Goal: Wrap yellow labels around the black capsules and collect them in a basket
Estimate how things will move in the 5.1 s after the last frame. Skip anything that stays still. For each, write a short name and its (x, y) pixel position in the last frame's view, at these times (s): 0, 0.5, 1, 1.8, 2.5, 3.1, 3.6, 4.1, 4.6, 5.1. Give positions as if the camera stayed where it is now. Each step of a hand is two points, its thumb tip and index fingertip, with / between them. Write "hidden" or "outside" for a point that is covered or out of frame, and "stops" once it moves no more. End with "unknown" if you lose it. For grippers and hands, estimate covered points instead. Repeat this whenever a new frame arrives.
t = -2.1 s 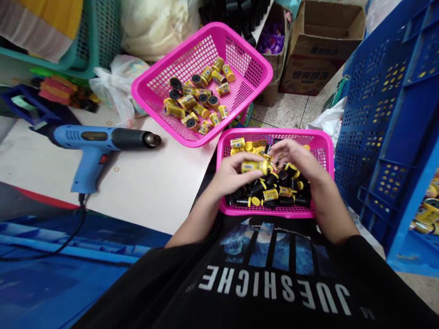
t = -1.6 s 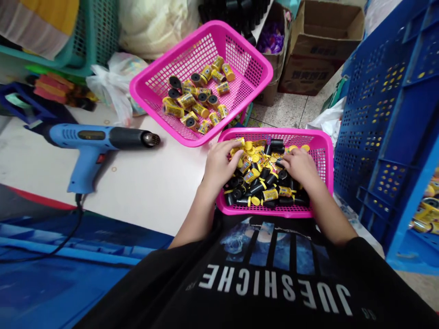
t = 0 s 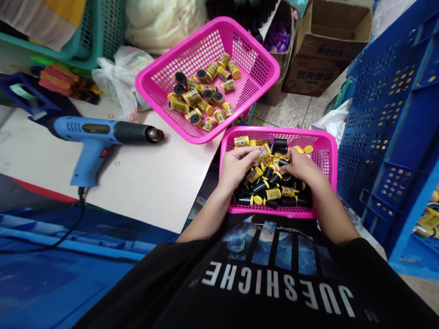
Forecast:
yellow label sleeve: (263, 153) (266, 157) (268, 157) (266, 165) hidden hidden hidden hidden hidden hidden
black capsule with yellow cap: hidden (288, 151) (279, 155) (271, 164) hidden hidden hidden hidden hidden hidden
yellow label sleeve: hidden hidden hidden (308, 162) (304, 160) (309, 154) (313, 148) (283, 145) (241, 143) (241, 150)
left hand: (261, 151)/(260, 148) (263, 155)/(261, 153) (267, 156)/(265, 151) (281, 171)/(277, 159) (260, 157)/(259, 144) (267, 155)/(270, 151) (293, 164)/(289, 147) (290, 156)/(283, 129) (240, 140)/(236, 138) (239, 144)/(240, 144)
right hand: (284, 168)/(286, 159) (290, 157)/(290, 146) (279, 157)/(279, 148) (279, 156)/(262, 156) (308, 160)/(309, 154) (315, 156)/(310, 159) (308, 153)/(306, 148) (282, 144)/(290, 136) (264, 176)/(269, 166) (269, 161)/(271, 146)

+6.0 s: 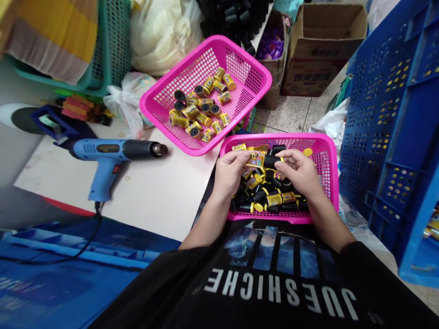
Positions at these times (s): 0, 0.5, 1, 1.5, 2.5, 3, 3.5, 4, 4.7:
yellow label sleeve: (256, 159) (260, 158) (265, 168) (268, 171) (237, 161) hidden hidden hidden hidden
black capsule with yellow cap: (272, 162) (274, 162) (270, 168) (271, 172) (238, 161) hidden hidden hidden hidden
yellow label sleeve: hidden hidden hidden hidden (279, 167) (271, 163) (277, 162) (255, 155) (256, 171)
left hand: (251, 152)/(253, 154) (256, 152)/(258, 153) (275, 177)/(272, 159) (278, 176)/(278, 164) (243, 157)/(246, 150) (273, 168)/(266, 156) (281, 174)/(278, 143) (251, 155)/(252, 150) (255, 166)/(261, 162)
right hand: (274, 163)/(277, 158) (273, 163)/(279, 160) (287, 158)/(271, 153) (292, 157)/(271, 159) (281, 163)/(282, 164) (286, 164)/(281, 152) (273, 164)/(276, 149) (273, 172)/(268, 170) (273, 184)/(275, 180)

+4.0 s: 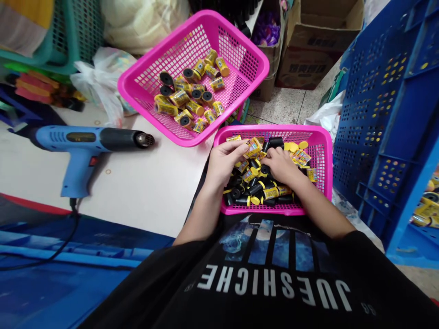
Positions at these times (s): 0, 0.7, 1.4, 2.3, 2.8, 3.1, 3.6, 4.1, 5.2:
yellow label sleeve: (252, 147) (253, 164) (261, 170) hidden hidden hidden hidden hidden hidden
yellow label sleeve: (302, 157) (302, 157) (302, 157) (301, 157) (300, 157) (292, 153) (281, 155) (261, 155) (261, 163)
black capsule with yellow cap: hidden hidden hidden hidden hidden hidden hidden (291, 167) (269, 164)
left hand: (248, 146)/(248, 142) (253, 158)/(257, 155) (263, 169)/(268, 161) (261, 165)/(264, 162) (270, 169)/(275, 164) (279, 162)/(276, 153) (277, 153)/(270, 149) (257, 153)/(256, 150) (272, 166)/(272, 155)
right hand: (269, 165)/(263, 164) (271, 176)/(272, 172) (271, 179)/(277, 176) (300, 147)/(300, 149) (305, 156)/(304, 152) (295, 155)/(299, 161) (291, 145)/(291, 145) (287, 167)/(287, 165) (272, 175)/(274, 157)

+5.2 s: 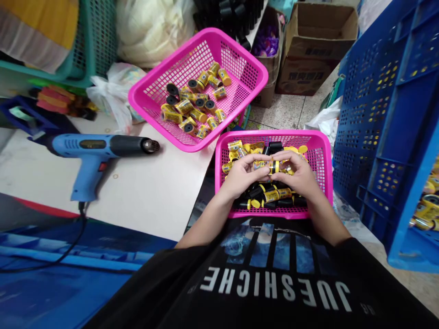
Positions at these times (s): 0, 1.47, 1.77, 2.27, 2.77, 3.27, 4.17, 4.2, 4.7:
yellow label sleeve: hidden hidden (300, 160) (274, 161) (269, 163) (268, 165) (267, 162) stops
black capsule with yellow cap: hidden hidden hidden hidden hidden (285, 166) (274, 163) (272, 163) (267, 170)
left hand: (271, 169)/(271, 159) (226, 133)/(215, 114) (239, 146)/(240, 142) (280, 165)/(270, 149) (269, 159)/(266, 155) (267, 159)/(266, 157) (266, 151)/(272, 150) (266, 151)/(271, 148) (261, 150)/(266, 155)
right hand: (271, 178)/(273, 161) (303, 156)/(299, 150) (305, 155)/(300, 152) (275, 159)/(277, 150) (300, 176)/(296, 172) (290, 170)/(290, 160) (277, 169)/(273, 155) (277, 168)/(271, 156) (262, 178)/(264, 167)

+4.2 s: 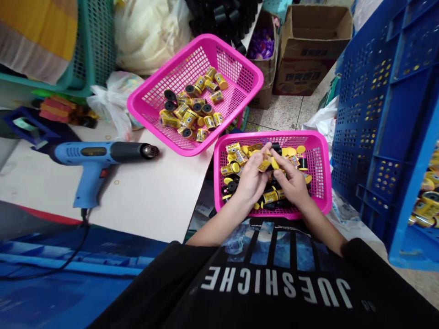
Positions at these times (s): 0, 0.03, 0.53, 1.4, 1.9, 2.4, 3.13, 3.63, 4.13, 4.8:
yellow label sleeve: (264, 164) (262, 162) (262, 161) (252, 173) (257, 177) (272, 189) (271, 187) (269, 187) (273, 191) hidden
black capsule with yellow cap: (272, 164) (270, 165) (264, 171) (297, 195) (294, 190) (301, 186) (297, 184) (284, 187) (278, 192) hidden
left hand: (263, 153)/(269, 151) (262, 153)/(268, 149) (258, 152)/(263, 157) (248, 167)/(249, 166) (254, 172)/(255, 171) (271, 184)/(272, 181) (270, 182)/(271, 180) (267, 181)/(271, 177) (285, 200)/(282, 185) (204, 114)/(192, 97)
right hand: (275, 170)/(271, 157) (274, 170)/(268, 157) (260, 180)/(261, 169) (296, 191)/(290, 182) (303, 177)/(288, 162) (313, 183)/(298, 171) (305, 187)/(304, 172) (285, 191)/(286, 179) (286, 189)/(270, 181) (302, 170)/(301, 166)

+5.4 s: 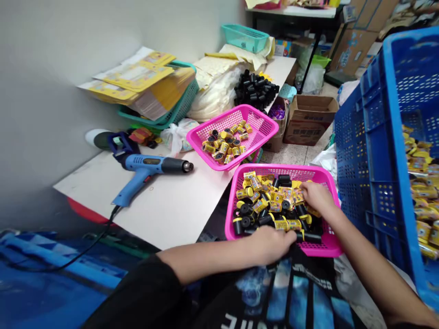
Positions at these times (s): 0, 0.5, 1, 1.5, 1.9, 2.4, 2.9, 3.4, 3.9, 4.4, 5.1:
yellow label sleeve: hidden (296, 192) (284, 177) (267, 179) (279, 189) (275, 188) (280, 191) (290, 189) (290, 191) (287, 202) (286, 212)
black capsule with yellow cap: hidden hidden hidden hidden hidden hidden (307, 190) (306, 191) (305, 193) (293, 202) (292, 212)
left hand: (287, 251)/(291, 251) (290, 200)/(290, 204) (285, 181)/(281, 177) (279, 182)/(273, 174) (282, 186)/(280, 185) (275, 183)/(272, 184) (282, 186)/(277, 187) (292, 183)/(287, 183) (301, 194)/(292, 187) (300, 208)/(297, 196) (299, 213)/(298, 206)
right hand: (305, 188)/(301, 186) (302, 192)/(301, 190) (284, 183)/(286, 186) (323, 180)/(323, 177) (309, 195)/(307, 194) (309, 187)/(303, 185) (307, 190)/(301, 181) (300, 196)/(302, 185) (307, 196)/(300, 183) (294, 200)/(285, 187) (300, 207)/(287, 196)

